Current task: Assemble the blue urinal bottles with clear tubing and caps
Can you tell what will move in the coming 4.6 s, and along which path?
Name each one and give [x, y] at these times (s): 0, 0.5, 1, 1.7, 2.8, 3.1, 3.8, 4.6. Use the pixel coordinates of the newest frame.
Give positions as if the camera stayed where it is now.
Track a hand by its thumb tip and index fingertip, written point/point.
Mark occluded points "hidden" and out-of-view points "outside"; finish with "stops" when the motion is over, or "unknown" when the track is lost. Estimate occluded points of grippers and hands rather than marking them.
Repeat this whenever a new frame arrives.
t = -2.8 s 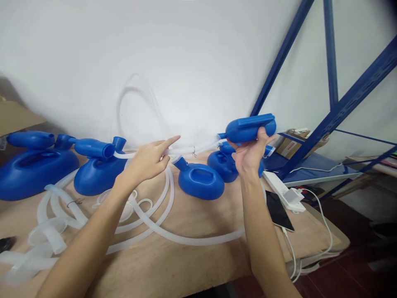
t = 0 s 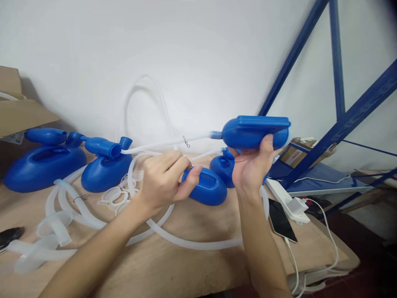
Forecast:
blue urinal receiver cup with handle: [256, 133] [255, 133] [233, 140] [240, 150] hidden hidden [194, 174] [196, 170]
clear corrugated tube: [144, 78] [145, 79] [138, 73] [106, 63] [124, 101] [159, 55] [211, 124] [232, 119]
wire hose clamp: [186, 142] [181, 141] [191, 152] [196, 154] hidden hidden hidden hidden
translucent cap with tether: hidden hidden hidden hidden [125, 210] [125, 210] [143, 173] [156, 145]
left hand: [198, 160]/[190, 167] [187, 142]/[193, 146] [200, 150]/[194, 173] [207, 164]/[207, 184] [142, 141]/[143, 124] [146, 143]/[135, 97] [184, 180]/[185, 180] [167, 154]/[162, 146]
right hand: [269, 132]/[279, 128] [274, 134]/[275, 123] [249, 141]/[257, 125] [251, 162]/[243, 132] unknown

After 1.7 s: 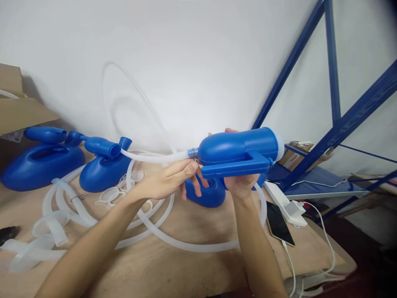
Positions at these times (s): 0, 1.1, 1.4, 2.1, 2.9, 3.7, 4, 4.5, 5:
blue urinal receiver cup with handle: [239, 151] hidden hidden [193, 175] [196, 171] [196, 171] [193, 173] [178, 163] [175, 161]
clear corrugated tube: [110, 65] [126, 101] [161, 58] [211, 126] [232, 121] [248, 112] [279, 110] [258, 103] [263, 96]
wire hose clamp: [196, 155] hidden hidden hidden hidden hidden hidden [201, 174] [199, 178]
translucent cap with tether: hidden [124, 210] [124, 210] [142, 173] [156, 146] [187, 158] [184, 161] [159, 141] [158, 143]
left hand: [207, 165]/[206, 185] [143, 141]/[144, 125] [146, 144]/[137, 97] [183, 180]/[184, 180] [166, 155]/[162, 146] [197, 158]/[201, 144] [197, 158]/[200, 152] [173, 135]/[179, 142] [161, 128]/[179, 139]

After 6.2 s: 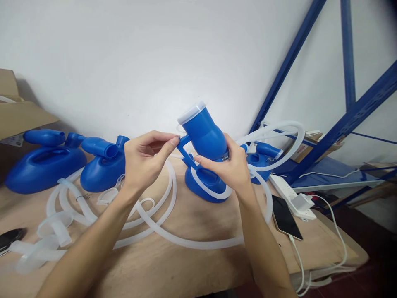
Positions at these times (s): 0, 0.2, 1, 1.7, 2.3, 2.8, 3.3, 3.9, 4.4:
blue urinal receiver cup with handle: [205, 135] [205, 133] [205, 136] [215, 130] [196, 158] [173, 127] [207, 159] [199, 158] [200, 158]
clear corrugated tube: [298, 127] [301, 126] [304, 129] [302, 131] [315, 129] [124, 112] [118, 88] [129, 85] [127, 85]
wire hose clamp: [225, 157] [227, 157] [227, 155] [225, 160] [223, 164] [193, 118] [224, 156] [212, 148] [212, 152]
translucent cap with tether: [192, 113] [193, 110] [188, 114] [204, 108] [173, 149] [153, 129] [193, 160] [184, 161] hidden
left hand: [178, 139]/[178, 139] [179, 142]/[179, 140] [182, 145]/[183, 143] [184, 143]/[185, 126] [178, 160]/[180, 135] [164, 138]/[149, 122] [200, 170]/[199, 155] [192, 168]/[191, 156] [186, 168]/[187, 161]
right hand: [194, 156]/[206, 137] [194, 155]/[207, 135] [193, 153]/[208, 134] [202, 148]/[213, 136] [208, 183]/[198, 144] [207, 173]/[203, 161] [205, 173]/[202, 162] [206, 175]/[207, 176] [206, 174]/[210, 176]

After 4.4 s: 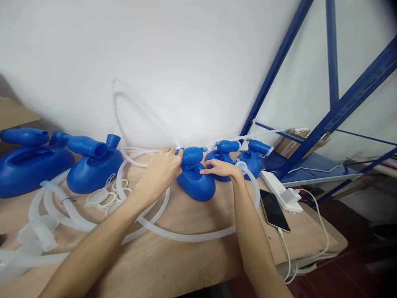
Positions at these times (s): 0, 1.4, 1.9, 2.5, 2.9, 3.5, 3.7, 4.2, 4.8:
blue urinal receiver cup with handle: [192, 156] [251, 122] [197, 143] [208, 147] [204, 148] stops
clear corrugated tube: [116, 81] [183, 5] [141, 73] [130, 85] [116, 90] stops
blue urinal bottle: [197, 183] [233, 149] [200, 172] [204, 164] stops
wire hose clamp: [204, 150] [271, 122] [210, 138] hidden hidden hidden hidden hidden hidden
translucent cap with tether: hidden [230, 122] [185, 145] [197, 148] [190, 152] stops
blue urinal bottle: [93, 173] [93, 173] [93, 173] [93, 173] [93, 173] [84, 172] [89, 168] [124, 170] [136, 175]
blue urinal receiver cup with handle: [87, 147] [87, 147] [87, 147] [87, 147] [87, 147] [86, 148] [87, 145] [132, 145] [147, 146]
clear corrugated tube with funnel end: [186, 238] [186, 238] [186, 238] [186, 238] [186, 238] [198, 214] [212, 215] [219, 215] [207, 217]
left hand: [178, 166]/[179, 159] [175, 163]/[178, 150] [186, 164]/[181, 141] [168, 167]/[166, 154] [140, 167]/[133, 165] [110, 154]/[93, 137] [111, 152]/[98, 137] [147, 157]/[135, 134] [149, 150]/[144, 136]
right hand: [199, 172]/[203, 174] [243, 132]/[242, 140] [195, 152]/[201, 162] [206, 153]/[209, 162] [203, 158]/[210, 160] [142, 196]/[146, 188] [159, 182]/[163, 177] [166, 172]/[170, 175] [150, 170]/[171, 148]

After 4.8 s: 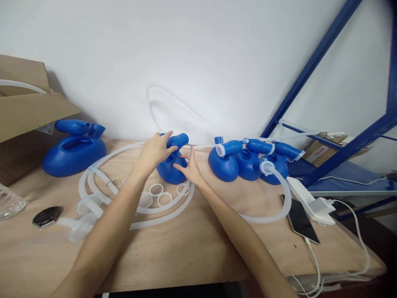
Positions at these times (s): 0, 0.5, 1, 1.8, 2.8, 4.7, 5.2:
blue urinal receiver cup with handle: [177, 142] [176, 144] [179, 144] [177, 145] [181, 145] [180, 142] [194, 133]
white plastic ring: [182, 189] hidden hidden [156, 147] [149, 150] [144, 151] [144, 151]
left hand: [176, 145]/[171, 132] [174, 193]/[181, 194] unknown
right hand: [173, 165]/[192, 145] [171, 165]/[187, 144] [181, 162]/[180, 150] [182, 163]/[180, 153] [185, 159]/[183, 152] [183, 148]/[186, 137] [204, 135]/[191, 133]

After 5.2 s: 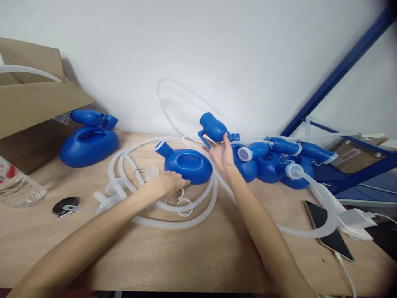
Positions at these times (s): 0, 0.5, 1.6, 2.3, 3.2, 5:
blue urinal receiver cup with handle: [215, 128] [207, 145] [204, 143] [189, 150] [194, 145] hidden
white plastic ring: [159, 145] hidden hidden hidden [171, 130] hidden
white plastic ring: [180, 193] [186, 140] [186, 139] [177, 153] [186, 153] hidden
left hand: [174, 201]/[186, 188] [185, 148]/[185, 128] [190, 153]/[189, 126] [184, 162]/[176, 146] unknown
right hand: [226, 131]/[209, 128] [231, 132]/[209, 137] [215, 129]/[201, 135] [187, 159]/[204, 137] [185, 160]/[193, 150] unknown

